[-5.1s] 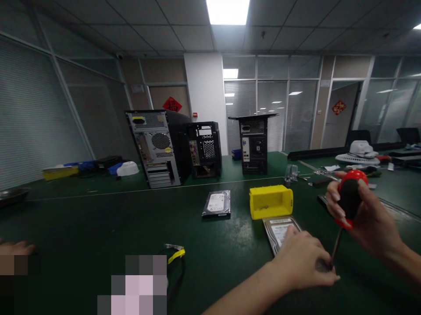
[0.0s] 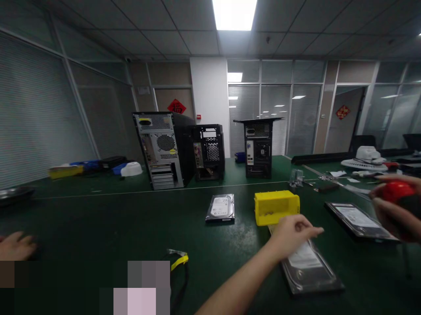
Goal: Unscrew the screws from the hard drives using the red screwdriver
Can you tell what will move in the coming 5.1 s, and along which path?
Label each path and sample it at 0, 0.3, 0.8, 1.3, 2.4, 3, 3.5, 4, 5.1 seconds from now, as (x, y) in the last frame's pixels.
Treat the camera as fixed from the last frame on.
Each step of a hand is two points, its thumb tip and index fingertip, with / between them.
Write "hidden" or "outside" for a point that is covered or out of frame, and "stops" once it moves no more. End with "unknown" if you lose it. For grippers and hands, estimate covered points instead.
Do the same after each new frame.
red and black screwdriver: (401, 214) (336, 225) (355, 257) hidden (343, 254) stops
silver hard drive with white label: (304, 257) (304, 257) (304, 257) (304, 257) (304, 257) (304, 257) (304, 257) (302, 254) (326, 270)
left hand: (324, 233)/(317, 235) (314, 227)/(310, 226) (274, 219)/(273, 221) (275, 219)/(271, 218) (214, 200)/(212, 195) (214, 202)/(214, 197) (214, 195)/(210, 191) (262, 196)/(255, 188) (255, 196)/(256, 190)
right hand: (369, 211)/(364, 187) (323, 230)/(310, 220) (342, 255)/(325, 239) (338, 263)/(322, 246) (322, 246)/(309, 226) (314, 256)/(294, 221) (310, 231)/(306, 225) (291, 306)/(275, 256) (338, 312)/(318, 251)

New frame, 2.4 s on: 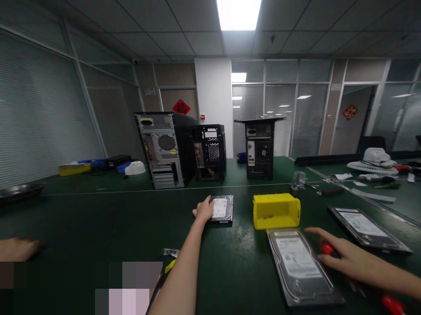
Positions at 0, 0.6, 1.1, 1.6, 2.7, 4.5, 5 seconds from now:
silver hard drive with white label: (298, 261) (298, 261) (298, 261) (299, 263) (325, 281) hidden hidden
yellow plastic bin: (276, 211) (276, 211) (276, 211) (276, 211) (268, 207) stops
left hand: (213, 200)/(211, 196) (213, 202)/(213, 197) (212, 196)/(209, 191) (260, 198)/(254, 189) (253, 198)/(255, 192) (252, 197)/(251, 190) (246, 198)/(248, 193)
right hand: (322, 254)/(309, 232) (313, 265)/(294, 226) (311, 237)/(307, 230) outside/(272, 262) outside/(318, 258) unknown

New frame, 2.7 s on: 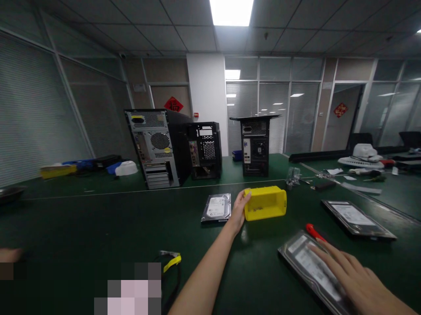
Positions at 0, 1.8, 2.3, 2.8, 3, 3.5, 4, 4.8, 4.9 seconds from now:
red and black screwdriver: (332, 249) (332, 249) (332, 249) (332, 249) (332, 249) (326, 257) (290, 240) (323, 248) (323, 248)
silver hard drive with white label: (320, 270) hidden hidden (358, 212) stops
silver hard drive with white label: (217, 207) (217, 207) (217, 207) (218, 210) (220, 208) (219, 222) (236, 243) (261, 270) (261, 270)
left hand: (250, 195)/(251, 189) (249, 194)/(248, 188) (243, 196)/(244, 190) (232, 202)/(212, 191) (233, 207)/(213, 192) (238, 219)/(218, 206) (259, 237)/(235, 219) (254, 216)/(244, 194) (255, 217)/(250, 196)

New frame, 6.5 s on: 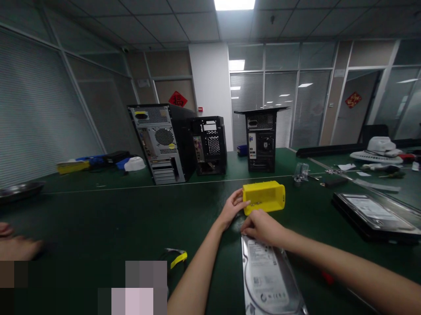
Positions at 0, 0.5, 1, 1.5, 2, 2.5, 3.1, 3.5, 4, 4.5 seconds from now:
red and black screwdriver: (322, 272) (322, 272) (322, 272) (322, 272) (322, 272) (291, 194) (296, 198) (293, 199) (289, 200) hidden
left hand: (249, 203)/(245, 189) (249, 204)/(246, 190) (249, 204)/(244, 189) (250, 204)/(245, 188) (241, 199)/(240, 194) (265, 226)/(266, 224) (269, 228)/(271, 229) (269, 229)/(269, 232) (276, 229)/(280, 229) (280, 233)/(282, 233)
right hand: (244, 232)/(241, 235) (247, 234)/(248, 241) (270, 205)/(267, 205) (271, 205)/(271, 207) (297, 247)/(292, 234) (291, 177)/(289, 172) (289, 167)/(293, 176) (286, 170)/(290, 178) (284, 174)/(287, 177) unknown

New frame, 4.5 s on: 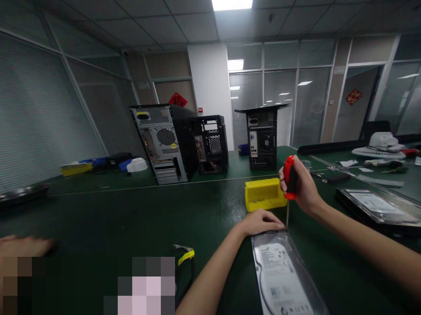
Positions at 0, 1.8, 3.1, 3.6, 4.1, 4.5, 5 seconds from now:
left hand: (283, 229)/(286, 228) (284, 232)/(288, 234) stops

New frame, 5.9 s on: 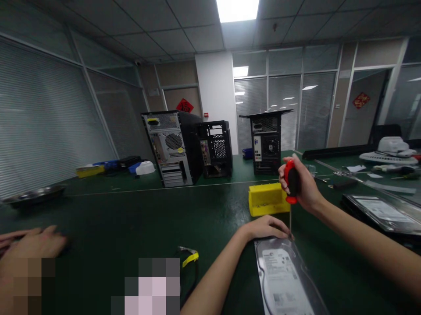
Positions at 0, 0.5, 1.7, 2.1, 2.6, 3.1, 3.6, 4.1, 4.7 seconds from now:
red and black screwdriver: (291, 193) (294, 194) (300, 191) (309, 184) (317, 183) (317, 185) (316, 188) (316, 196) (317, 211)
left hand: (289, 239)/(293, 239) (289, 238)/(294, 239) (290, 237)/(295, 236) (292, 236)/(294, 236) (294, 237)/(295, 235) (276, 212)/(275, 213) (269, 208)/(267, 209) (278, 212)/(285, 224) (301, 260)/(309, 260)
right hand: (296, 160)/(285, 165) (290, 163)/(288, 167) (297, 157)/(293, 165) (310, 148)/(304, 157) (319, 146)/(314, 155) (319, 149)/(315, 158) (314, 153)/(310, 162) (319, 154)/(312, 166) (317, 167)/(315, 177)

